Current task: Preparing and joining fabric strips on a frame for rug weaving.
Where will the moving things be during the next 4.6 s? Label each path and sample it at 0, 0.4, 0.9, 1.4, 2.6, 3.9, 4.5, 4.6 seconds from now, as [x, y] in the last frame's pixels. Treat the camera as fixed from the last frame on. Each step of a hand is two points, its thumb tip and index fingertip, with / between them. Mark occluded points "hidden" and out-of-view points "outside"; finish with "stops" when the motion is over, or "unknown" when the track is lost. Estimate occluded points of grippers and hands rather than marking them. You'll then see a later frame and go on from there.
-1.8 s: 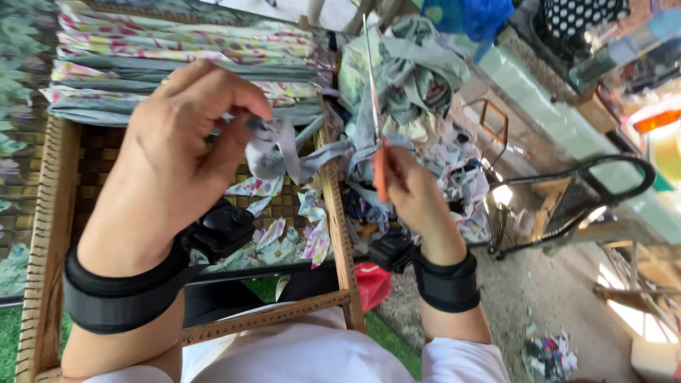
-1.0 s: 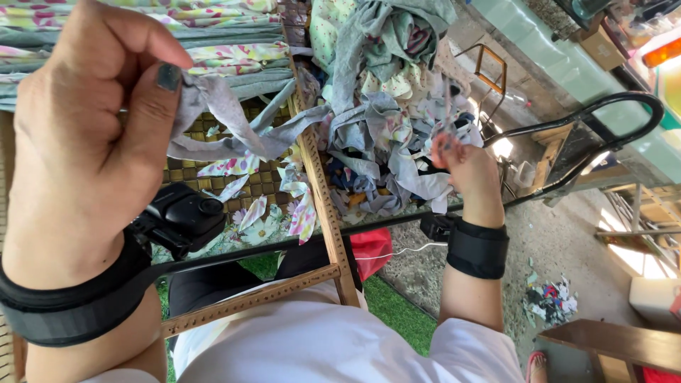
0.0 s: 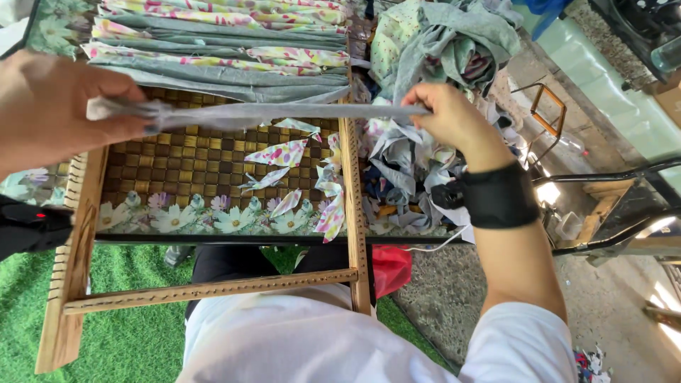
long grey fabric strip: [255, 112] [237, 111] [238, 109] [236, 103] [153, 159] [177, 164] [191, 150] [196, 153]
left hand: [139, 129]/[133, 128] [136, 147]/[119, 128] [123, 134]/[107, 121] [108, 107]/[93, 105] outside/[9, 54] [50, 106]/[48, 108] [55, 46]/[66, 66] [62, 54]/[80, 74]
right hand: [410, 124]/[403, 112] [356, 82]/[359, 77] [364, 87]/[365, 85] [375, 98]/[368, 94] [372, 209]/[362, 200] [339, 179]/[332, 172] [373, 238]/[366, 234] [373, 237]/[366, 234]

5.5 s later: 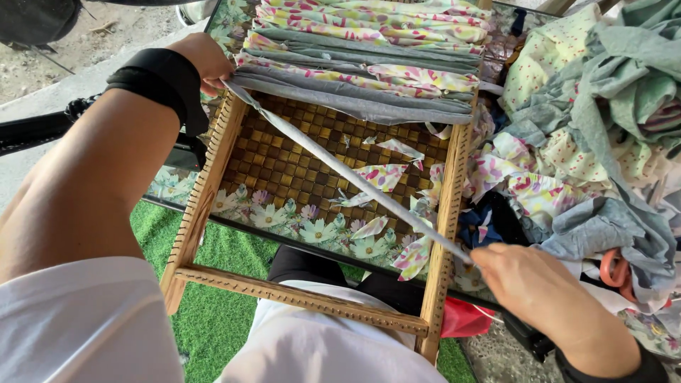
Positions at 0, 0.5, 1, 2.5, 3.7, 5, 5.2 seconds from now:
long grey fabric strip: [330, 160] [357, 140] [357, 147] [446, 139] [495, 134] [489, 135] [487, 133]
left hand: [228, 74]/[225, 84] [222, 83]/[219, 89] [232, 72]/[221, 83] [397, 121]/[395, 88] [489, 133]/[484, 129] [488, 138]/[464, 142] [485, 139]/[463, 142]
right hand: [481, 271]/[475, 261] [526, 216]/[520, 198] [529, 232]/[521, 216] [532, 160]/[535, 161] [507, 140]/[510, 130] [511, 144]/[505, 139] [512, 137]/[507, 137]

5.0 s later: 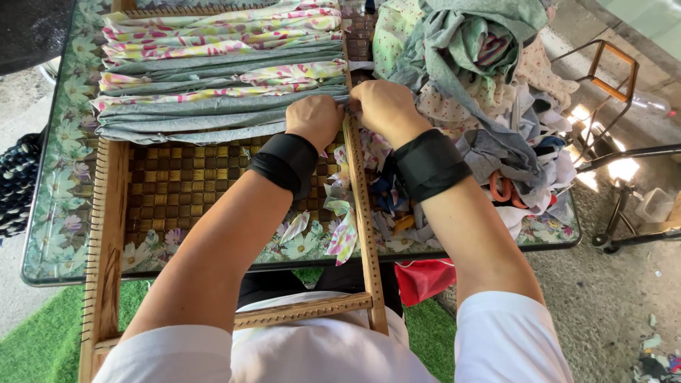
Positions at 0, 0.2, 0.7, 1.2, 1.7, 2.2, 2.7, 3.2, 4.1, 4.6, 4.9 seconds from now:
long grey fabric strip: [343, 103] [342, 102] [338, 100] [411, 160] [352, 146] [393, 158] [301, 166] [229, 184] [199, 189] [197, 205] [194, 199]
left hand: [344, 107]/[328, 117] [342, 108]/[328, 117] [336, 107]/[326, 118] [331, 120]/[324, 99] [306, 118]/[306, 118] [310, 122]/[310, 118] [252, 193]/[266, 182] [126, 190]/[124, 195] [59, 142]/[63, 123] [78, 175]/[92, 162] [76, 159]/[89, 156]
right hand: [363, 106]/[357, 103] [363, 99]/[360, 100] [352, 99]/[357, 97] [336, 175]/[334, 158] [392, 167]/[391, 154] [496, 154]/[478, 138] [371, 162]/[359, 149] [384, 191]/[381, 180] [387, 203]/[380, 195] [371, 216]/[367, 206] [366, 219]/[364, 212]

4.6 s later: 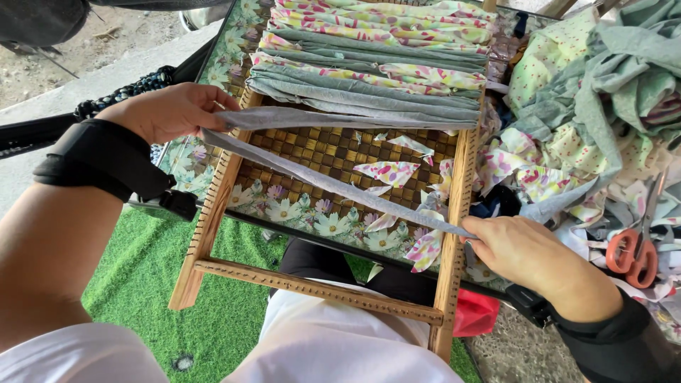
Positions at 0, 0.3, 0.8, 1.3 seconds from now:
long grey fabric strip: [314, 178] [312, 172] [323, 164] [324, 173]
left hand: [228, 121]/[239, 113] [227, 106]/[236, 106] [232, 87]/[230, 81] [237, 89]/[230, 84]
right hand: [472, 244]/[469, 233] [466, 245]/[464, 236] [459, 246]/[459, 238] [444, 276]/[434, 258]

